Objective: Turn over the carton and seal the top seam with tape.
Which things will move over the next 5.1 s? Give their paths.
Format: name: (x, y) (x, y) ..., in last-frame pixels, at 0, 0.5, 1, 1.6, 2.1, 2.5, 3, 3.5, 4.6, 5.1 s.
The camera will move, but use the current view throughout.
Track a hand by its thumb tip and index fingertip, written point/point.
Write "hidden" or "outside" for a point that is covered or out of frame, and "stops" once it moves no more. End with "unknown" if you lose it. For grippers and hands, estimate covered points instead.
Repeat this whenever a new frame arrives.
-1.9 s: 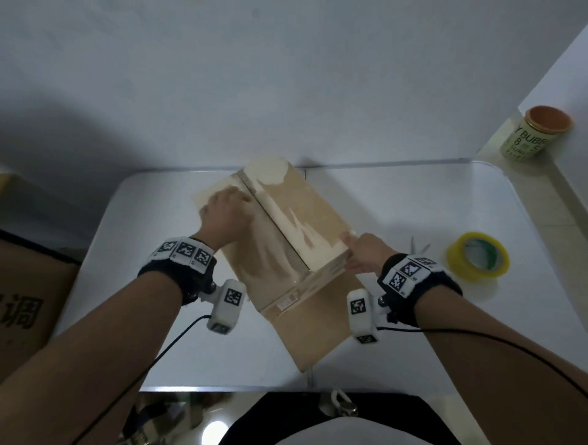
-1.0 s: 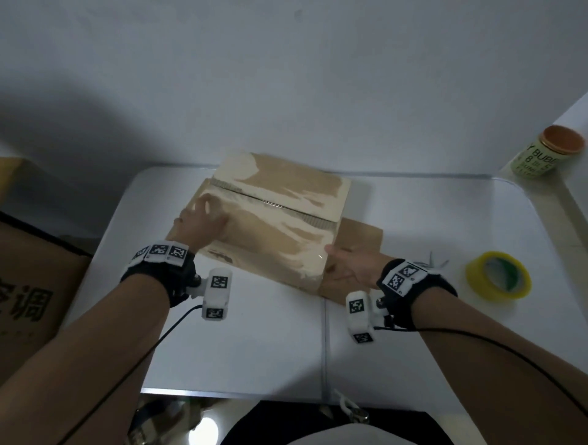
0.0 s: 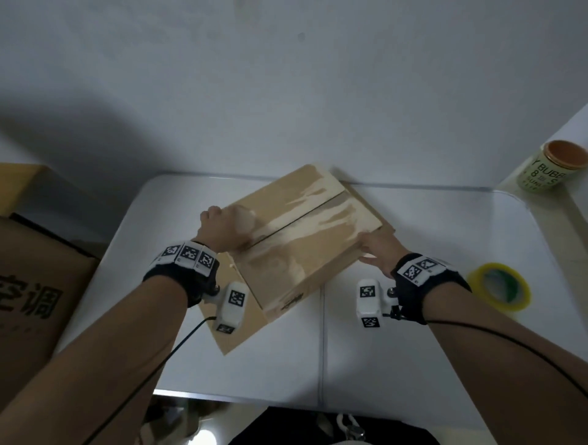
brown cardboard carton: (296, 237) (317, 260) (320, 262) (314, 270) stops
yellow tape roll: (499, 287) (499, 287) (499, 287) (512, 282) (505, 266) (482, 220) (375, 224) (337, 229) (312, 231) (319, 234)
left hand: (251, 234)/(236, 212) (293, 270)/(259, 281) (318, 201)/(304, 192) (431, 219)/(429, 226) (441, 230)/(436, 234) (398, 201)/(399, 225) (335, 184)/(344, 202) (312, 223)/(324, 193) (300, 205)/(311, 183) (299, 214)/(318, 188)
right hand: (354, 235)/(356, 235) (362, 218)/(364, 212) (416, 241)/(408, 254) (493, 302)/(489, 294) (498, 270)/(496, 263) (490, 204)/(503, 218) (384, 194)/(398, 211) (344, 191)/(344, 199) (321, 206)/(317, 211) (333, 216)/(319, 215)

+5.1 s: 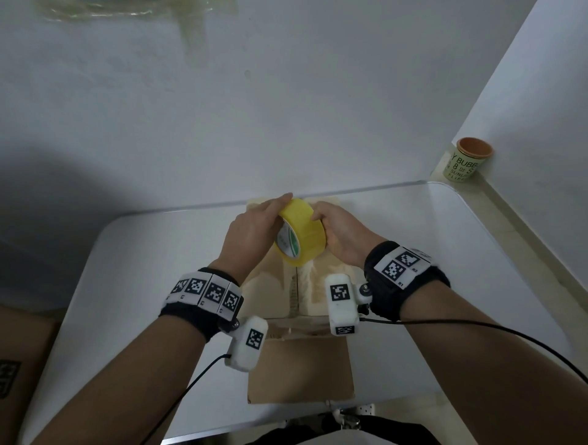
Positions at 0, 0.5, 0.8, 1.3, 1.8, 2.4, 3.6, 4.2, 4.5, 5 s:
yellow tape roll: (300, 231) (294, 227) (293, 230) (287, 229) (306, 239) (320, 253) (327, 312) (320, 331) (312, 330) (303, 328)
left hand: (276, 221)/(289, 196) (267, 223)/(282, 194) (268, 223)/(282, 196) (265, 217)/(271, 196) (291, 225)/(296, 221) (296, 246)/(294, 244) (228, 298)/(220, 301) (231, 321)/(224, 321) (231, 316)/(225, 317) (228, 319)/(229, 304)
right hand: (307, 216)/(294, 219) (305, 210)/(296, 219) (306, 221)/(303, 223) (291, 233)/(285, 229) (296, 246)/(295, 234) (304, 253)/(317, 250) (301, 320)/(329, 308) (298, 332)/(317, 317) (286, 324)/(308, 312) (286, 313)/(297, 308)

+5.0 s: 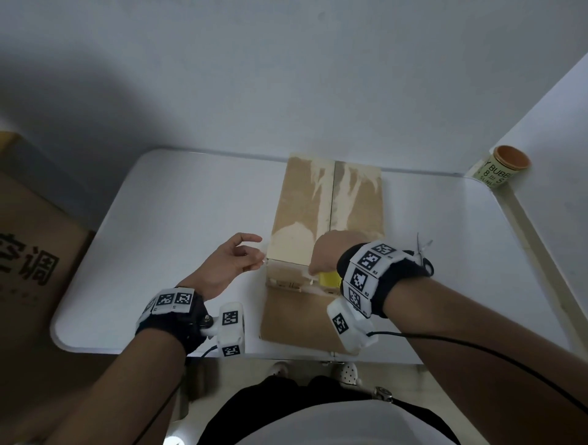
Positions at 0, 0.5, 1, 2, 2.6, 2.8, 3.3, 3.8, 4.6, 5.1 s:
yellow tape roll: (331, 277) (328, 278) (329, 277) (329, 269) (328, 269) (329, 269) (328, 267) (336, 264) (411, 279) (412, 283)
left hand: (261, 256)/(263, 243) (249, 243)/(252, 237) (292, 267)/(288, 258) (260, 257)/(264, 257) (266, 251)/(267, 257) (264, 247)/(265, 254) (279, 239)/(265, 250) (298, 261)/(297, 253) (302, 252)/(301, 246) (303, 251)/(300, 246)
right hand: (318, 260)/(326, 260) (312, 263)/(324, 262) (310, 270)/(324, 267) (297, 269)/(313, 257) (295, 267)/(312, 255) (297, 267)/(312, 255) (295, 265)/(311, 253) (299, 261)/(317, 250) (386, 271)/(417, 273) (396, 274)/(420, 277)

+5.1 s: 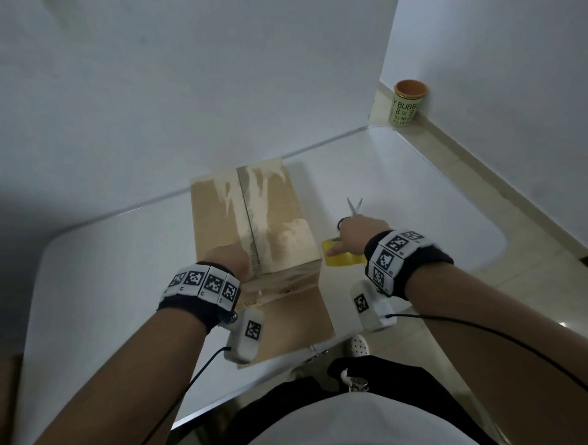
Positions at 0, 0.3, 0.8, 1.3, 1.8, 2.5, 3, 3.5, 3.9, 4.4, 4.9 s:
yellow tape roll: (343, 253) (342, 252) (343, 251) (353, 256) (353, 242) (345, 244) (355, 244) (358, 235) (360, 233) (362, 223) (355, 193)
left hand: (235, 273)/(232, 268) (234, 272)/(232, 266) (285, 264)/(274, 261) (321, 263)/(316, 244) (321, 264)/(324, 238) (249, 287)/(241, 275) (307, 265)/(302, 258) (318, 259)/(310, 249) (318, 264)/(305, 255) (363, 242)/(359, 229) (357, 213)/(357, 209)
right hand: (325, 252)/(349, 243) (327, 249)/(349, 242) (326, 247)/(349, 242) (344, 264)/(360, 253) (352, 249)/(363, 241) (347, 247)/(356, 240) (353, 250)/(367, 243) (360, 241)/(364, 232) (360, 236)/(368, 228) (366, 227)/(360, 224) (393, 208)/(385, 207)

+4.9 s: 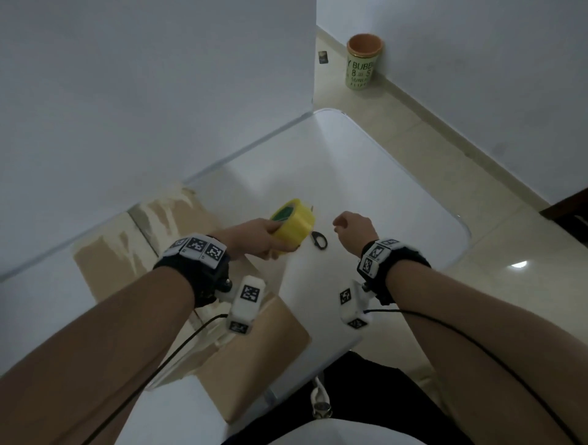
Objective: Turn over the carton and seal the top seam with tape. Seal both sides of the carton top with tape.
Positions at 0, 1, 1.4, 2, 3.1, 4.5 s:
yellow tape roll: (292, 223) (289, 227) (290, 233) (302, 231) (314, 226) (303, 221)
black-handled scissors: (317, 237) (323, 254) (322, 264) (324, 270) (293, 275) (325, 241)
left hand: (296, 249)/(297, 241) (292, 244)/(293, 239) (291, 245)/(294, 240) (302, 241)/(302, 229) (309, 239)/(313, 232) (303, 229)/(302, 219)
right hand: (343, 226)/(334, 224) (332, 250)/(337, 244) (333, 266)/(335, 258) (325, 288)/(325, 276) (283, 290)/(286, 288) (293, 212)/(295, 199)

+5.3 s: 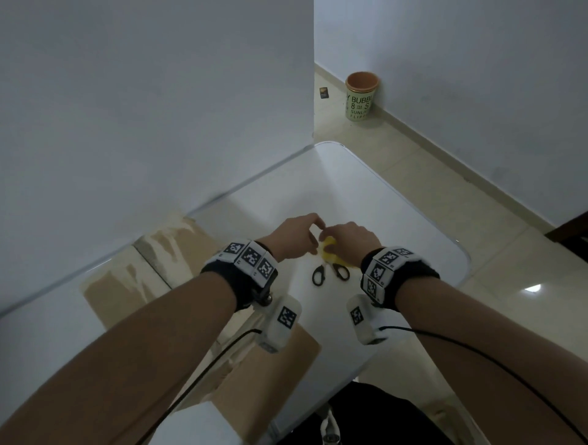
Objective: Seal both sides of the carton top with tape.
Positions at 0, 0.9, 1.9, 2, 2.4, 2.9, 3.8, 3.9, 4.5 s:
yellow tape roll: (331, 251) (388, 250) (382, 258) stops
left hand: (314, 249)/(323, 230) (289, 227)/(294, 225) (246, 328)/(239, 324) (245, 330)/(239, 325) (246, 330)/(240, 325) (246, 328)/(241, 326) (244, 330)/(239, 326) (244, 329)/(239, 325) (250, 331)/(236, 331)
right hand: (326, 246)/(321, 236) (362, 236)/(366, 221) (274, 282)/(274, 291) (274, 286)/(275, 293) (272, 285)/(267, 292) (279, 291)/(272, 283) (282, 298)/(277, 309) (281, 294)/(275, 308) (261, 285)/(258, 272)

